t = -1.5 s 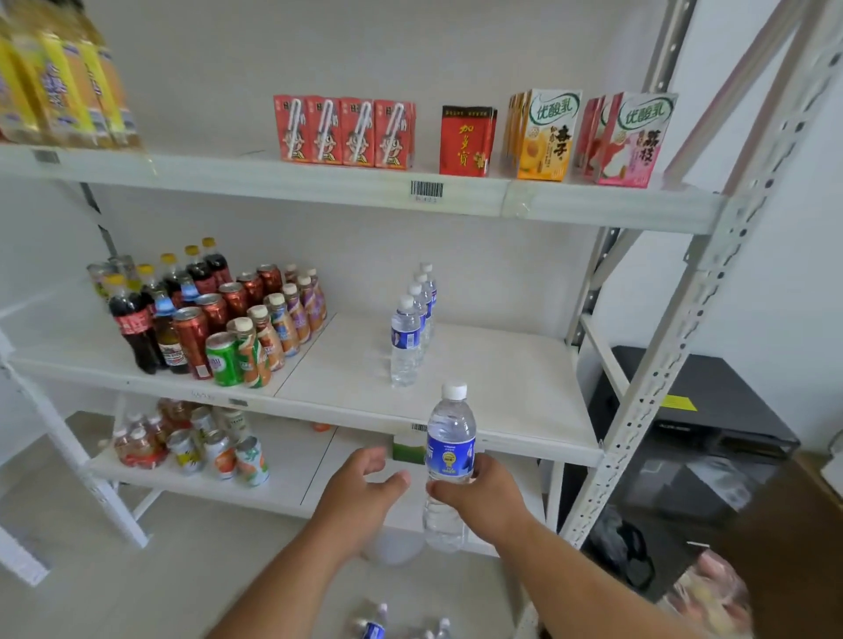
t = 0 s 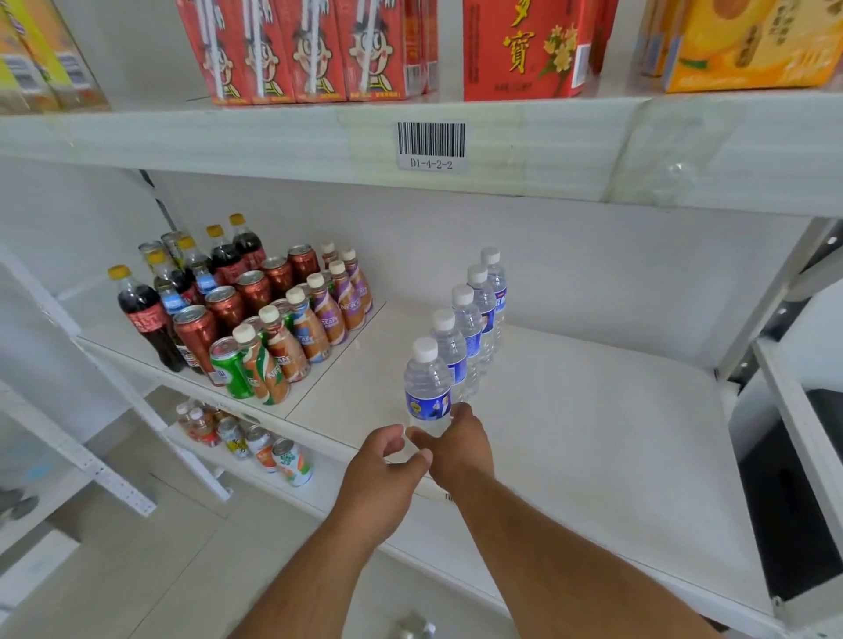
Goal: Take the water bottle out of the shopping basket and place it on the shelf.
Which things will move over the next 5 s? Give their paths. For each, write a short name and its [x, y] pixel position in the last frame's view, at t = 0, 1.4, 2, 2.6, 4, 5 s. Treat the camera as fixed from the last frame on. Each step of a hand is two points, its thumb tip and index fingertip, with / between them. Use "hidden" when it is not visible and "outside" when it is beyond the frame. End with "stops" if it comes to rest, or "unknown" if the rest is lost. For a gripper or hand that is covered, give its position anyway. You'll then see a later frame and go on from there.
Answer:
clear water bottle with blue label: hidden outside outside outside outside [568, 414]
left hand: [426, 446]/[403, 422] outside outside outside outside [537, 422]/[510, 393]
right hand: [411, 426]/[443, 410] outside outside outside outside [542, 432]/[578, 411]

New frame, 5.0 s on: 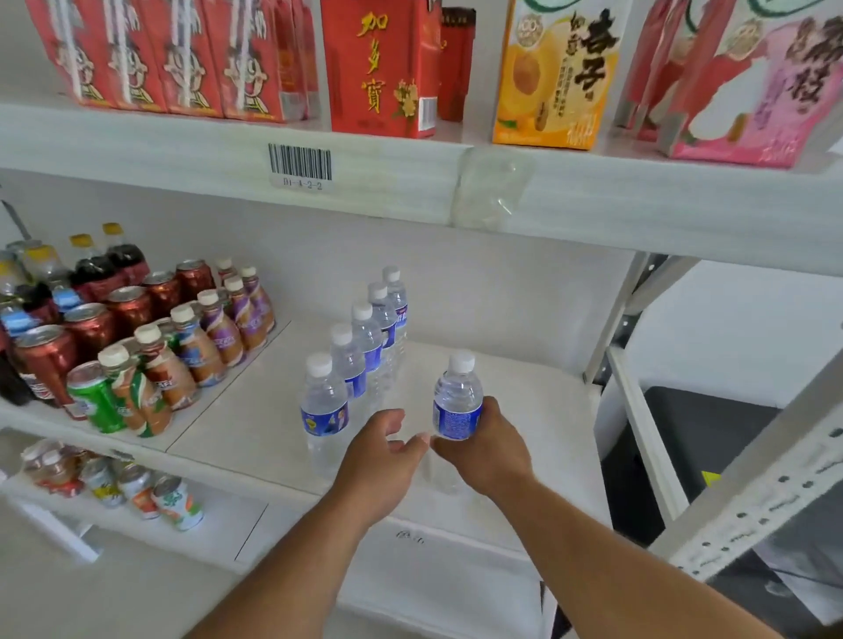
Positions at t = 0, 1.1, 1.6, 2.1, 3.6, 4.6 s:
clear water bottle with blue label: [457, 419] [432, 340] [424, 320] stops
left hand: [425, 427]/[403, 402] [432, 365]/[410, 349] [431, 365]/[410, 351] [435, 385]/[415, 364] outside outside
right hand: [434, 438]/[466, 416] [415, 367]/[438, 355] [409, 346]/[432, 335] [426, 367]/[451, 355] outside outside

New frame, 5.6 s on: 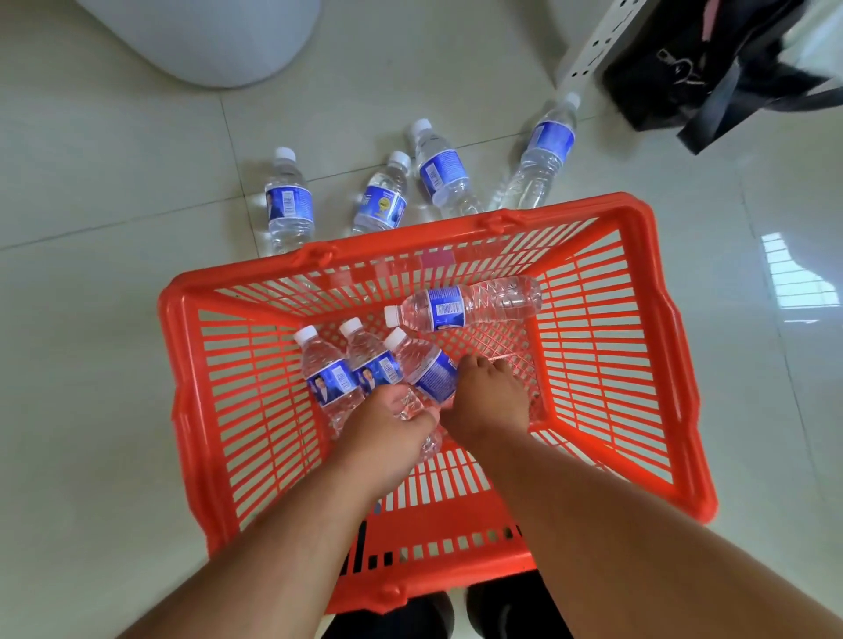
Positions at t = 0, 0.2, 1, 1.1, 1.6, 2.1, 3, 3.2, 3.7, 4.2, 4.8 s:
clear water bottle with blue label: [441, 378] [458, 397] hidden hidden hidden hidden hidden hidden hidden hidden hidden
left hand: [437, 400]/[411, 379] [446, 421]/[423, 394] unknown
right hand: [436, 409]/[461, 361] [456, 442]/[486, 386] unknown

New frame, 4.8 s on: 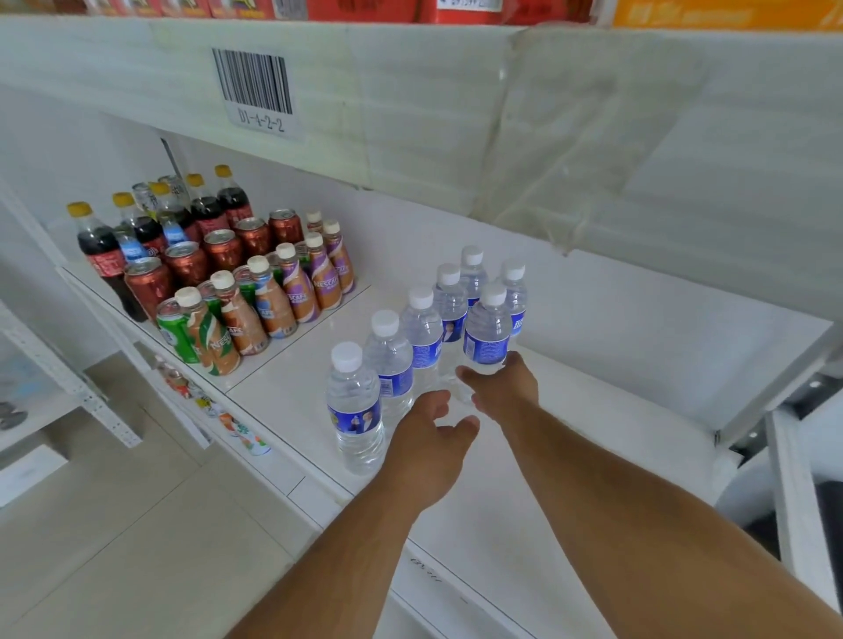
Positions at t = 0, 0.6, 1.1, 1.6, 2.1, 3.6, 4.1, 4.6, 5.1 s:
left hand: [474, 409]/[451, 385] [463, 432]/[439, 400] outside/[328, 568] outside outside outside outside outside outside
right hand: [456, 366]/[489, 363] [458, 386]/[490, 376] [388, 606]/[435, 573] outside outside outside outside outside outside

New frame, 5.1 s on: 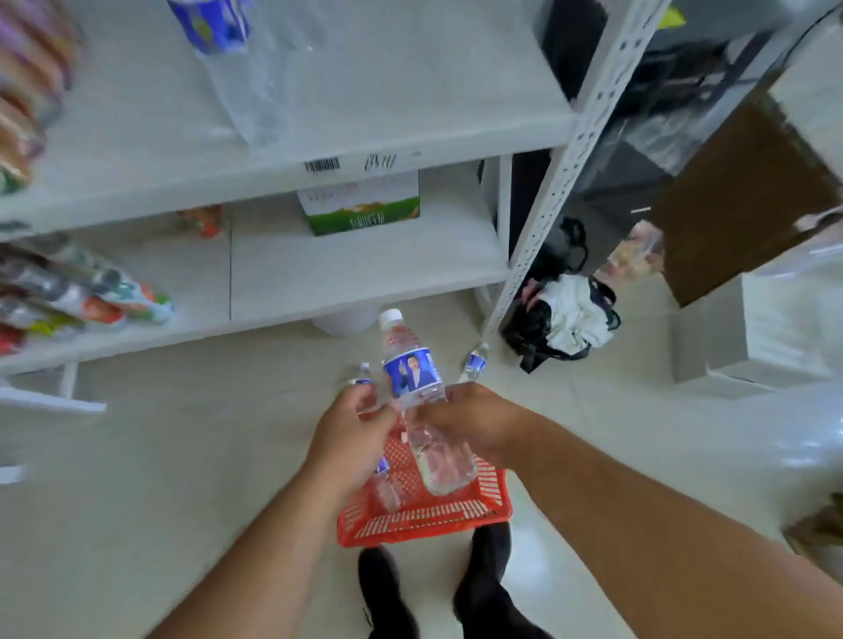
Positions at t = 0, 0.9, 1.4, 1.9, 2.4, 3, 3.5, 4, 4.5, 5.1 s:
clear water bottle with blue label: [423, 399] [567, 298] [692, 188] [538, 43] outside outside outside outside outside outside
left hand: [398, 399]/[382, 386] [475, 270]/[414, 225] [658, 234]/[565, 199] [476, 63]/[402, 46] outside outside outside outside [325, 5]/[288, 9] [341, 148]/[298, 170]
right hand: [410, 426]/[413, 425] [532, 341]/[548, 328] [666, 239]/[677, 214] [513, 88]/[513, 52] [389, 2]/outside outside [321, 20]/outside [289, 17]/[312, 9] [300, 30]/[322, 29] [392, 169]/[405, 169]

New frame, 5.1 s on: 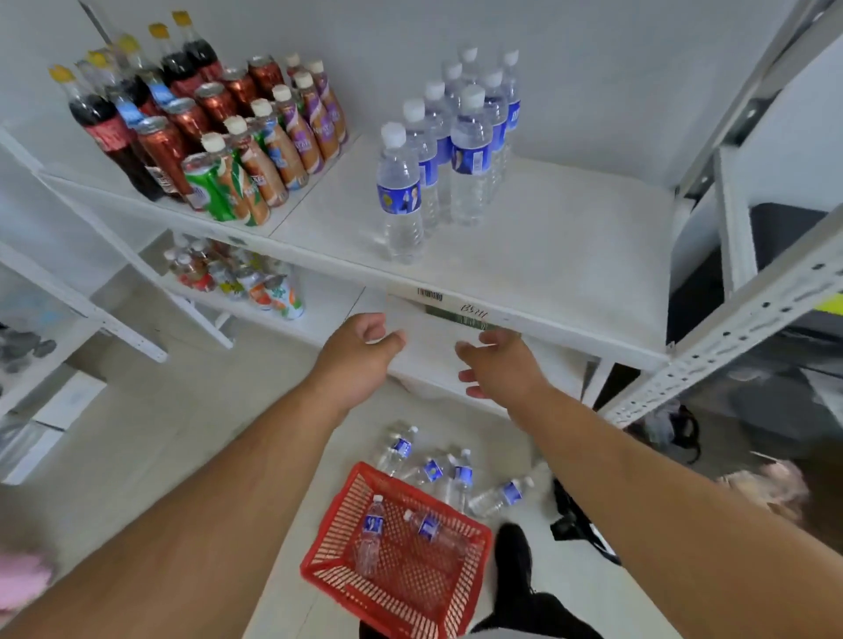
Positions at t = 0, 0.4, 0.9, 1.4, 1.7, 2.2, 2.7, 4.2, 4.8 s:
clear water bottle with blue label: [436, 532] [436, 532] [436, 532] [436, 532] [436, 532] [436, 532] [423, 556] [437, 570] [441, 534]
left hand: [410, 330]/[389, 315] [353, 439]/[347, 415] [385, 520]/[377, 501] [345, 494]/[347, 482] [358, 511]/[359, 501] [399, 538]/[398, 525] [401, 541]/[401, 533] [385, 508]/[386, 456] [377, 482]/[381, 427]
right hand: [457, 342]/[477, 338] [422, 485]/[449, 475] [462, 561]/[473, 566] [419, 572]/[430, 571] [400, 552]/[409, 548] [430, 554]/[444, 528] [418, 562]/[429, 544] [376, 563]/[457, 542] [374, 542]/[463, 498]

